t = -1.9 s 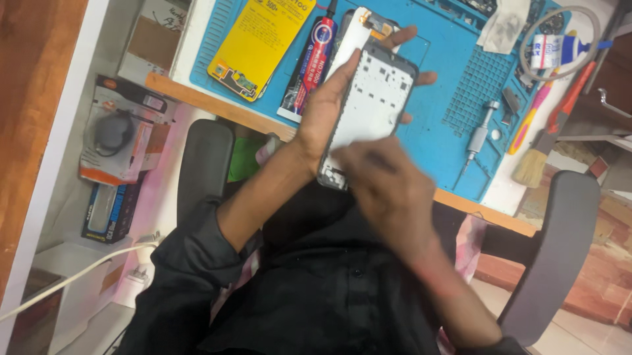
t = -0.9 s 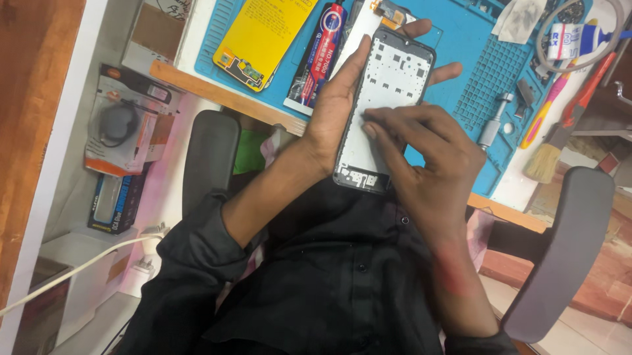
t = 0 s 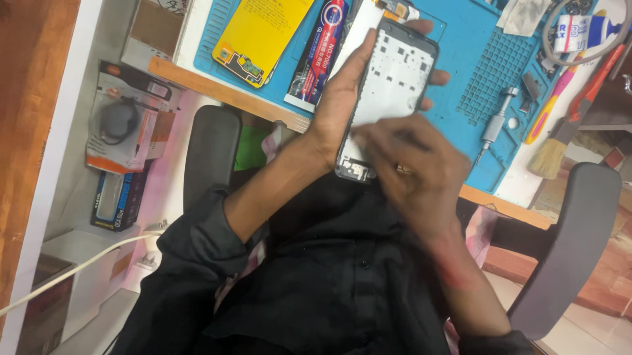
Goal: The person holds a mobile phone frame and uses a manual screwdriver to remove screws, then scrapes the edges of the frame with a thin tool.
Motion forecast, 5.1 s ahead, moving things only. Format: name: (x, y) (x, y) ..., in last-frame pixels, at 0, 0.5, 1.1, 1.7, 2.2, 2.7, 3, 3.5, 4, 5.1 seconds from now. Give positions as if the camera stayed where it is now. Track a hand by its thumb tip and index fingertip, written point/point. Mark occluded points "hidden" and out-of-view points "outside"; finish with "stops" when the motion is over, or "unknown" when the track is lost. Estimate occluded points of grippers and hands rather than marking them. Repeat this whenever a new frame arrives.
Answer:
black phone frame with silver inner plate: (386, 101) (382, 96) (384, 97) (391, 93) (387, 107) (382, 104) (388, 118) (374, 96) (376, 100) (384, 101)
thin dark scraping tool: (398, 166) (394, 165) (397, 157) (402, 134) (407, 113) hidden hidden hidden hidden (393, 155)
left hand: (360, 27)/(421, 27) (350, 30)/(410, 31) (354, 29)/(411, 33) (368, 33)/(431, 31) (368, 36)/(424, 50) (367, 41)/(425, 42) (376, 38)/(426, 47) (346, 23)/(411, 29) (351, 29)/(409, 33) (359, 34)/(413, 35)
right hand: (363, 142)/(365, 130) (357, 156)/(356, 145) (363, 140)/(362, 125) (388, 118)/(392, 95) (370, 123)/(372, 105) (364, 133)/(365, 118) (388, 100)/(393, 83) (355, 151)/(349, 135) (347, 167)/(344, 152) (363, 126)/(370, 111)

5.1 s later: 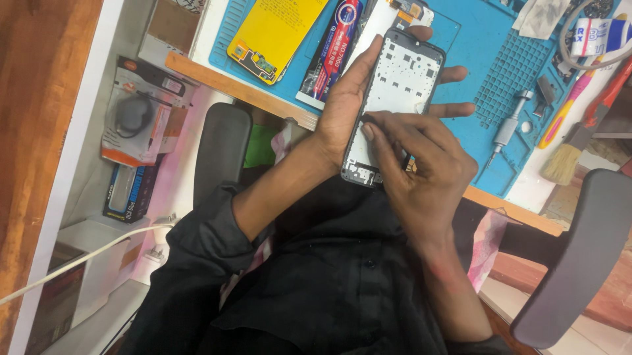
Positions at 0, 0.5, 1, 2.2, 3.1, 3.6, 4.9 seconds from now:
black phone frame with silver inner plate: (394, 104) (391, 104) (391, 105) (396, 113) (391, 117) (391, 117) (393, 124)
thin dark scraping tool: (402, 158) (403, 161) (402, 163) hidden (417, 138) (419, 139) (417, 144)
left hand: (371, 37)/(425, 38) (370, 43)/(415, 48) (372, 46)/(418, 53) (378, 48)/(427, 58) (377, 49)/(424, 59) (379, 50)/(423, 62) (386, 56)/(423, 69)
right hand: (372, 129)/(380, 114) (370, 133)/(374, 118) (370, 136)/(375, 121) (384, 122)/(390, 107) (384, 112)/(393, 94) (384, 109)/(394, 93) (383, 117)/(387, 103)

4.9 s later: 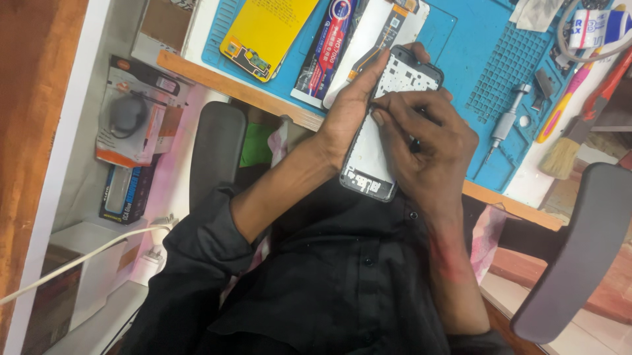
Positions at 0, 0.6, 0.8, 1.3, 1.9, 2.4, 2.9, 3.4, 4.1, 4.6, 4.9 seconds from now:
thin dark scraping tool: (414, 141) (417, 138) (416, 139) (408, 147) (415, 145) (412, 146) (411, 150) (413, 146) (409, 151) (415, 155) (415, 156)
right hand: (379, 115)/(383, 100) (385, 110)/(388, 95) (383, 110)/(386, 100) (377, 117)/(384, 105) (379, 119)/(384, 106) (379, 115)/(384, 102) (378, 124)/(381, 110) (381, 115)/(386, 101) (376, 123)/(382, 109) (377, 131)/(378, 117) (377, 133)/(377, 118)

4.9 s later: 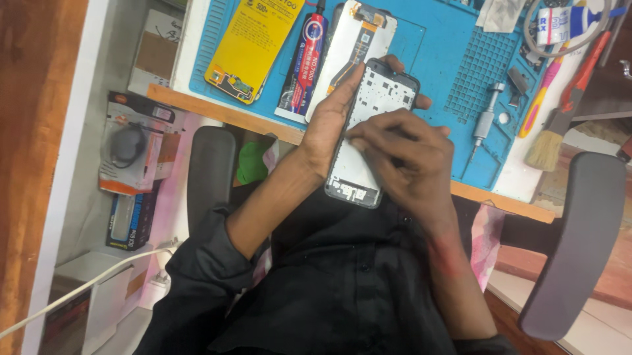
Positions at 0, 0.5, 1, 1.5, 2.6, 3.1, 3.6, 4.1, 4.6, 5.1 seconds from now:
thin dark scraping tool: (396, 161) (396, 154) (396, 162) (392, 158) hidden (397, 135) (393, 151) (392, 151) (392, 158) (392, 162)
right hand: (358, 141)/(356, 128) (361, 130)/(363, 114) (362, 139)/(363, 126) (358, 133)/(361, 119) (366, 127)/(369, 115) (364, 114)/(370, 98) (361, 127)/(364, 113) (361, 124)/(363, 111) (358, 130)/(362, 120) (358, 136)/(359, 125)

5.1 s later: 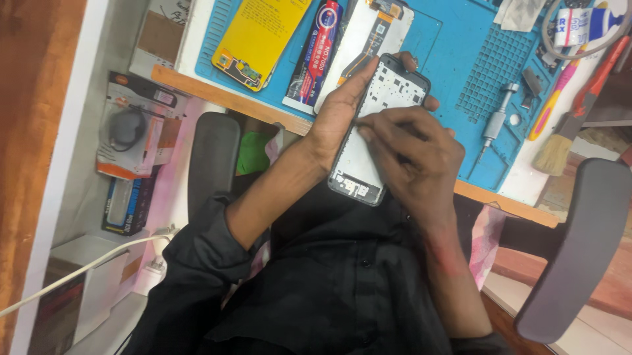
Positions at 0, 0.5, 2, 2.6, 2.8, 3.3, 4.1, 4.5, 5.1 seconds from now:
black phone frame with silver inner plate: (378, 127) (375, 121) (396, 90) stops
thin dark scraping tool: (401, 160) (386, 165) (400, 162) (398, 164) (404, 161) (398, 163) (403, 173) (401, 158) (398, 160)
left hand: (370, 57)/(407, 73) (362, 52)/(406, 65) (358, 54)/(425, 52) (367, 60)/(420, 57) stops
right hand: (367, 132)/(368, 121) (351, 157)/(349, 146) (366, 127)/(372, 109) (364, 133)/(368, 120) (368, 130)/(370, 116) (363, 131)/(367, 116) (364, 141)/(363, 127) (369, 127)/(375, 109) (367, 128)/(372, 111)

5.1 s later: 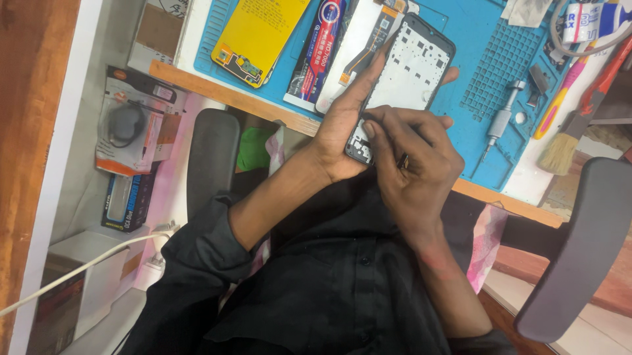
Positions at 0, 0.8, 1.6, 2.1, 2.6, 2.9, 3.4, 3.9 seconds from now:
thin dark scraping tool: (403, 160) (406, 157) (401, 162) (398, 165) (400, 159) (402, 162) (396, 175) hidden
left hand: (371, 57)/(427, 53) (370, 56)/(426, 54) (367, 56)/(422, 50) (363, 56)/(419, 49) (361, 54)/(419, 44) (365, 53)/(420, 49) (361, 51)/(420, 41) (368, 53)/(415, 39)
right hand: (371, 126)/(377, 109) (373, 124)/(376, 111) (366, 131)/(370, 115) (366, 141)/(362, 126) (367, 129)/(370, 112) (367, 131)/(371, 114) (358, 151)/(357, 135) (364, 156)/(356, 141)

